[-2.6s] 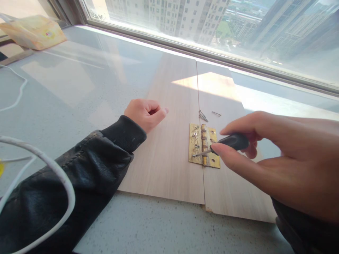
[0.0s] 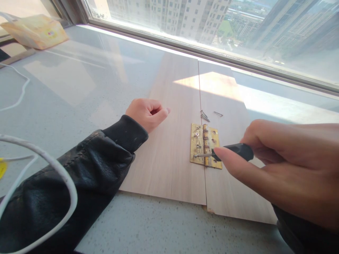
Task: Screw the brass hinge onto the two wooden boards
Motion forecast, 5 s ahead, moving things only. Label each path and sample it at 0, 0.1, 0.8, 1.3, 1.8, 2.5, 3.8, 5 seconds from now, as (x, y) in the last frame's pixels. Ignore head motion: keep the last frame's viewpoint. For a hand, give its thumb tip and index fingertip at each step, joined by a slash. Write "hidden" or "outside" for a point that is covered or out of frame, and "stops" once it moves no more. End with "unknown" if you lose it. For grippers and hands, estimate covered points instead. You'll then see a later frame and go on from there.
black-handled screwdriver: (228, 151) (226, 145) (224, 151) (226, 150) (225, 153) (223, 157) (227, 159) hidden
right hand: (221, 148)/(270, 171) (223, 140)/(244, 157) (245, 157)/(222, 143) (228, 157)/(241, 150) unknown

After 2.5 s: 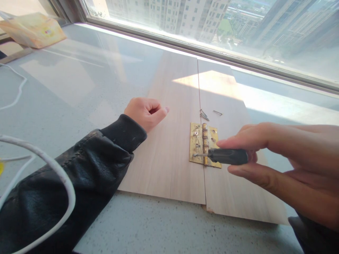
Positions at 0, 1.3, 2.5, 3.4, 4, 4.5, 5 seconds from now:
black-handled screwdriver: (222, 156) (226, 158) hidden (226, 146) (225, 141) (222, 145) (223, 144)

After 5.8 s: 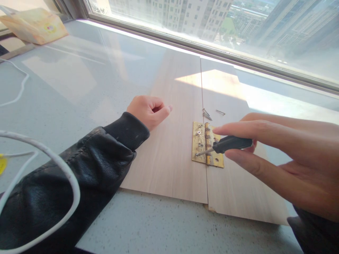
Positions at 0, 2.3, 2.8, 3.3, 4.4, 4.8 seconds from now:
black-handled screwdriver: (226, 144) (227, 147) hidden hidden (226, 151) (232, 154)
right hand: (231, 153)/(220, 137) (231, 161)/(236, 146) unknown

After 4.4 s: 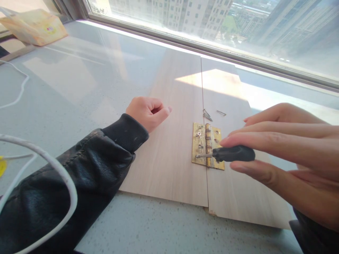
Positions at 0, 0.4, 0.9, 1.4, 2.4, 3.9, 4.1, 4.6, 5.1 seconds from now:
black-handled screwdriver: (227, 154) (232, 156) hidden hidden (246, 127) (247, 133) (243, 135) (240, 138) (242, 138)
small metal screw: (221, 112) (221, 112) (221, 112) (221, 112) (223, 127) (225, 130) (221, 134) stops
left hand: (168, 108)/(154, 120) (168, 108)/(154, 121) (168, 109)/(153, 121) (169, 108)/(153, 120) (169, 110)/(152, 120) (171, 127)/(167, 108) (171, 123)/(166, 105) stops
right hand: (232, 166)/(225, 149) (230, 165)/(262, 169) unknown

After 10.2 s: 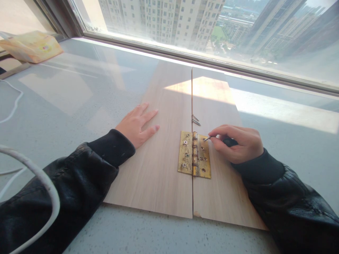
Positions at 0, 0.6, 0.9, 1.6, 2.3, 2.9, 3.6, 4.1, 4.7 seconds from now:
right hand: (213, 136)/(210, 137) (211, 136)/(209, 137) (210, 138)/(210, 138) (209, 136)/(212, 139) (213, 139)/(208, 135) (208, 137)/(210, 137) (203, 136)/(207, 138) (214, 137)/(206, 136) (208, 136)/(208, 138)

